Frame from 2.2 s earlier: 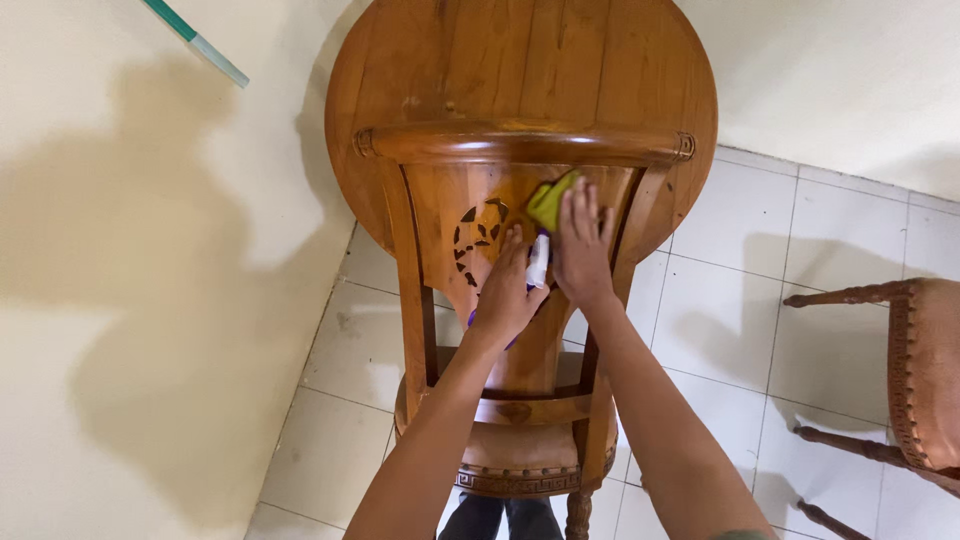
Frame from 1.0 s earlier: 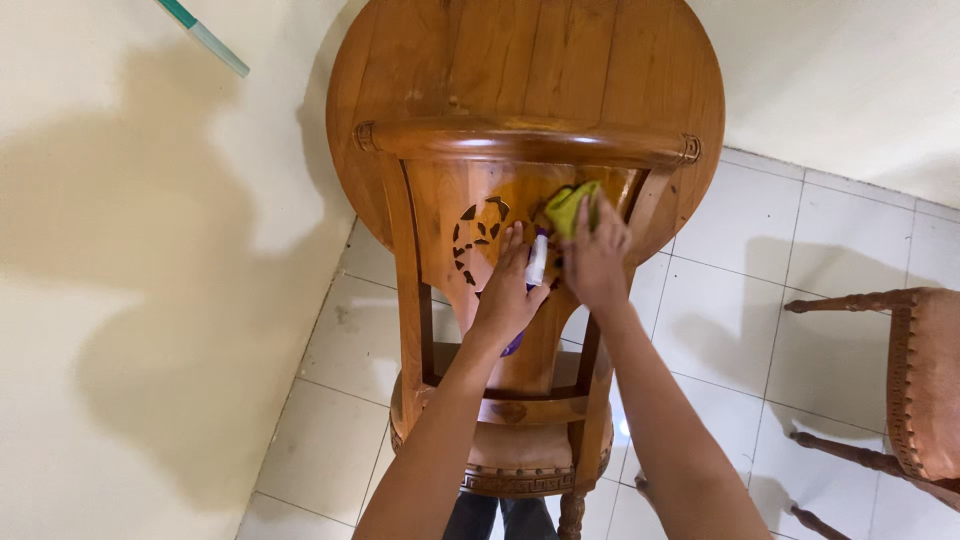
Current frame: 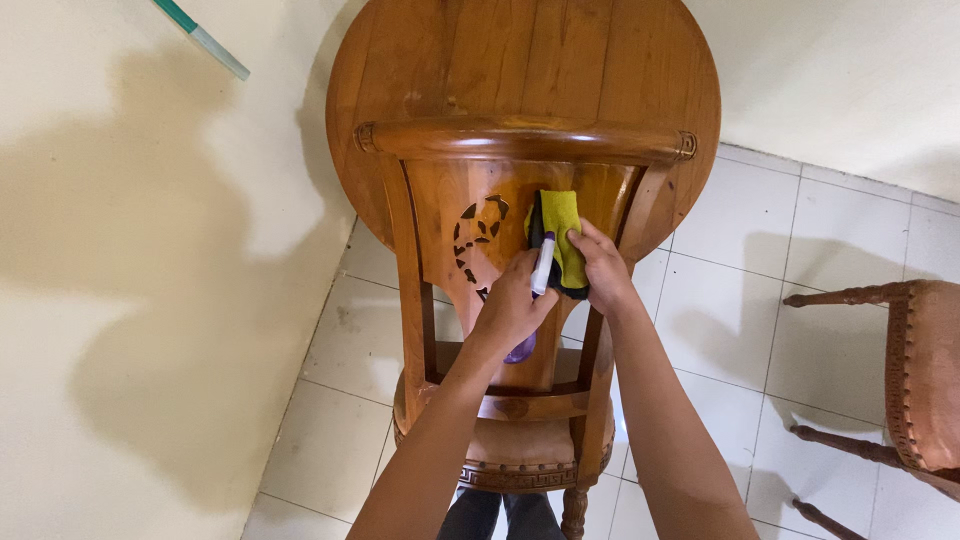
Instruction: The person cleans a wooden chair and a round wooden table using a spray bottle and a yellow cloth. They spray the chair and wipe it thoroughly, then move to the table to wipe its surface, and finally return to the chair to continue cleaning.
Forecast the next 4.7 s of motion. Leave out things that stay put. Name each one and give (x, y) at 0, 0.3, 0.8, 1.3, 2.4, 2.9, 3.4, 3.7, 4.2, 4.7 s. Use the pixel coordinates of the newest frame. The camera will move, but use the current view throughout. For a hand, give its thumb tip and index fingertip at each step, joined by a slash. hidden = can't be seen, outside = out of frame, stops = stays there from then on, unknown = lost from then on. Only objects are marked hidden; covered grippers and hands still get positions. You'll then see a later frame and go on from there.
yellow and black cloth: (558, 237) (574, 222) (536, 184) (555, 188) (578, 169) (600, 128) (632, 127) (585, 139) (652, 135) (652, 137)
purple spray bottle: (533, 297) (522, 300) (505, 292) (495, 294) (504, 273) (526, 220) (524, 221) stops
left hand: (552, 287)/(544, 252) (539, 281)/(529, 250) (516, 271)/(494, 227) (507, 269)/(491, 230) (516, 258)/(501, 223) (541, 212)/(533, 176) (538, 211)/(524, 176) (536, 212)/(524, 179) (538, 214)/(521, 185) (533, 213)/(522, 175)
right hand: (572, 231)/(555, 218) (583, 216)/(574, 199) (560, 205)/(526, 173) (562, 213)/(552, 173) (592, 184)/(603, 147) (597, 151)/(610, 113) (620, 154)/(641, 122) (586, 171)/(590, 129) (646, 163)/(669, 123) (639, 163)/(667, 126)

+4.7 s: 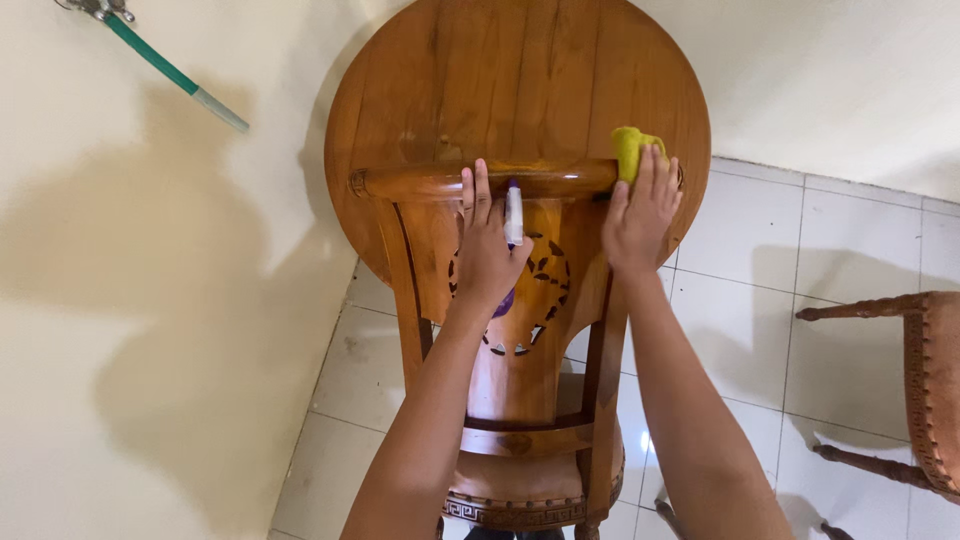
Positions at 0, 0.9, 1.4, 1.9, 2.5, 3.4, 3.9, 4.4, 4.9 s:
yellow and black cloth: (633, 153) (535, 146) (496, 148) (509, 154) (512, 198) (521, 252) (546, 300) (577, 371) (597, 436)
purple spray bottle: (510, 247) (495, 243) (495, 239) (489, 243) (482, 260) (493, 315) (520, 378) (561, 458) (574, 529)
left hand: (522, 234)/(508, 198) (505, 230)/(487, 197) (508, 232)/(488, 193) (502, 229)/(476, 189) (495, 244)/(460, 208) (506, 302)/(487, 266) (536, 362)/(523, 325) (578, 437)/(566, 393) (595, 508)/(583, 463)
right hand: (622, 179)/(647, 141) (552, 173)/(551, 130) (516, 195)/(497, 144) (521, 209)/(495, 167) (550, 244)/(511, 224) (534, 273)/(525, 241) (564, 312)/(554, 283) (606, 376)/(588, 348) (632, 446)/(609, 418)

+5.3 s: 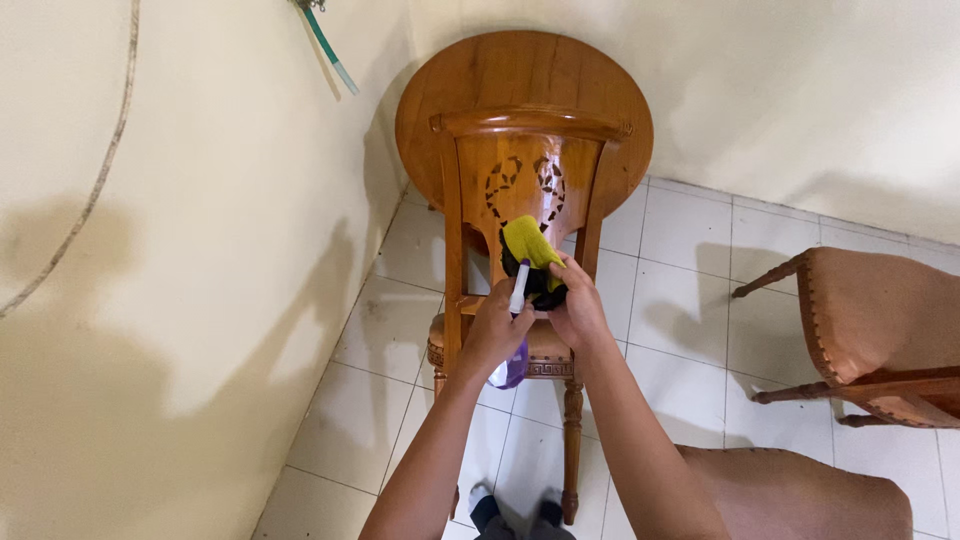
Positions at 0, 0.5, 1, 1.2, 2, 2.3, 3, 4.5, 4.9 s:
yellow and black cloth: (531, 258) (582, 261) (616, 272) (622, 281) (642, 284) (651, 275) (653, 271) (668, 206) (629, 181)
purple spray bottle: (513, 327) (555, 332) (617, 351) (628, 358) (653, 367) (686, 351) (669, 346) (724, 265) (699, 249)
left hand: (529, 305)/(525, 287) (576, 305)/(565, 281) (631, 322)/(613, 299) (641, 329)/(620, 307) (665, 333)/(642, 322) (692, 318)/(666, 307) (676, 312)/(651, 298) (719, 245)/(688, 243) (691, 234)/(662, 236)
right hand: (556, 264)/(541, 248) (593, 261)/(590, 258) (624, 284)/(629, 276) (632, 294)/(641, 282) (660, 291)/(646, 266) (667, 278)/(646, 260) (670, 270)/(648, 251) (680, 199)/(654, 193) (644, 175)/(620, 168)

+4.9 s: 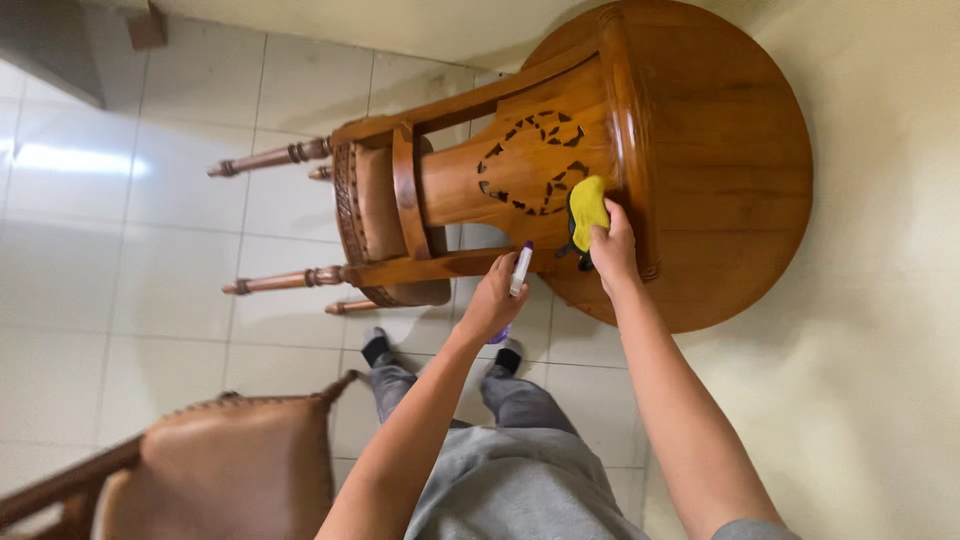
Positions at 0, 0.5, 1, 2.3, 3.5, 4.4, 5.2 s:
yellow and black cloth: (586, 216) (582, 213) (576, 196) (559, 184) (567, 158) (542, 187) (565, 158)
purple spray bottle: (509, 297) (551, 280) (559, 260) (558, 255) (552, 249) (546, 257) (543, 263)
left hand: (524, 285)/(516, 254) (561, 271)/(544, 242) (566, 261)/(544, 234) (564, 260)/(543, 232) (559, 250)/(533, 228) (553, 256)/(536, 233) (551, 258)/(534, 234)
right hand: (596, 230)/(601, 203) (579, 254)/(562, 227) (588, 228)/(554, 216) (575, 208)/(538, 201) (575, 190)/(541, 173) (564, 217)/(526, 209) (579, 199)/(552, 171)

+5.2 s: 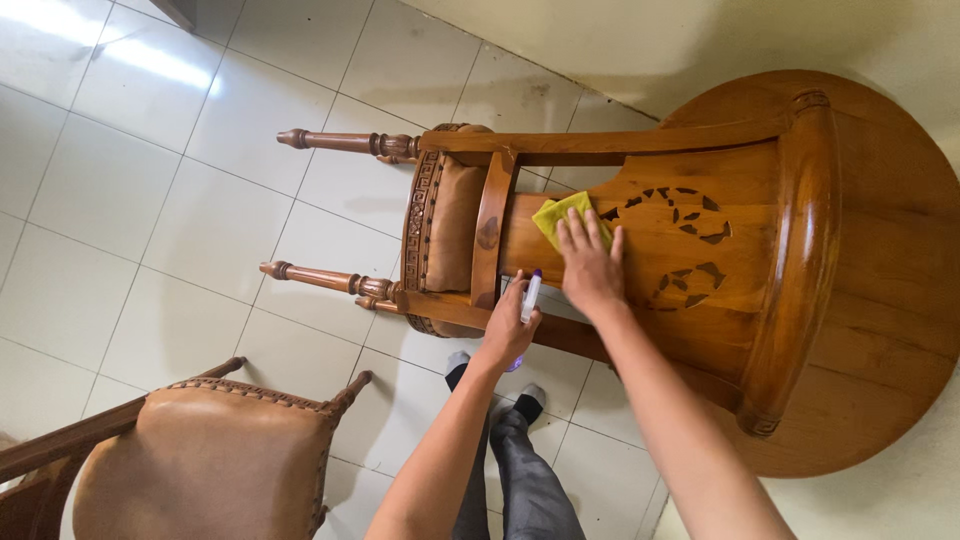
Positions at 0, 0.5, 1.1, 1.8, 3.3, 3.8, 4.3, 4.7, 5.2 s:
yellow and black cloth: (567, 220) (551, 219) (542, 236) (630, 293) (795, 404) (877, 385) stops
purple spray bottle: (525, 315) (524, 312) (522, 312) (600, 349) (905, 495) (957, 392) stops
carved wooden chair: (513, 231) (513, 231) (513, 231) (513, 231) (513, 231) (513, 231) (646, 301) (650, 297) (642, 279)
left hand: (535, 311)/(526, 281) (534, 305)/(525, 276) (535, 305)/(526, 274) (598, 319)/(592, 278) (813, 444)/(820, 405) (798, 362)/(815, 325) (749, 293)/(742, 260) (764, 286)/(751, 255) (761, 253)/(743, 220)
right hand: (581, 258)/(560, 222) (574, 248)/(547, 223) (566, 262)/(544, 240) (655, 274)/(627, 259) (797, 382)/(785, 371) (789, 303)/(792, 280) (726, 276)/(759, 258) (728, 260)/(770, 242) (737, 248)/(758, 244)

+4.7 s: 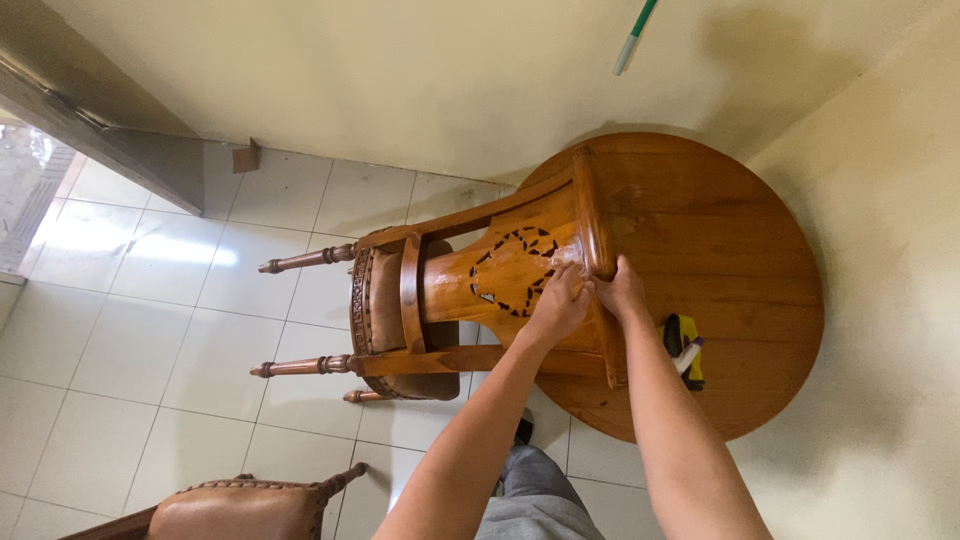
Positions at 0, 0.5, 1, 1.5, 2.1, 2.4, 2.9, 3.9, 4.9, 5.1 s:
carved wooden chair: (444, 288) (439, 285) (422, 278) (384, 272) (330, 264) (308, 265) (320, 257) (296, 273) (336, 278) (339, 276)
left hand: (588, 283)/(578, 263) (587, 261)/(575, 241) (578, 232)/(553, 204) (486, 175)/(457, 156) (344, 132)/(313, 121) (282, 125)/(240, 115) (184, 136)/(147, 114) (95, 191)/(62, 156) (138, 187)/(126, 165) (140, 185)/(120, 163)
right hand: (583, 276)/(615, 256) (583, 264)/(603, 259) (575, 240)/(585, 240) (484, 202)/(495, 196) (331, 171)/(344, 137) (266, 171)/(271, 146) (216, 193)/(184, 119) (118, 225)/(59, 168) (166, 212)/(110, 158) (176, 209)/(119, 159)

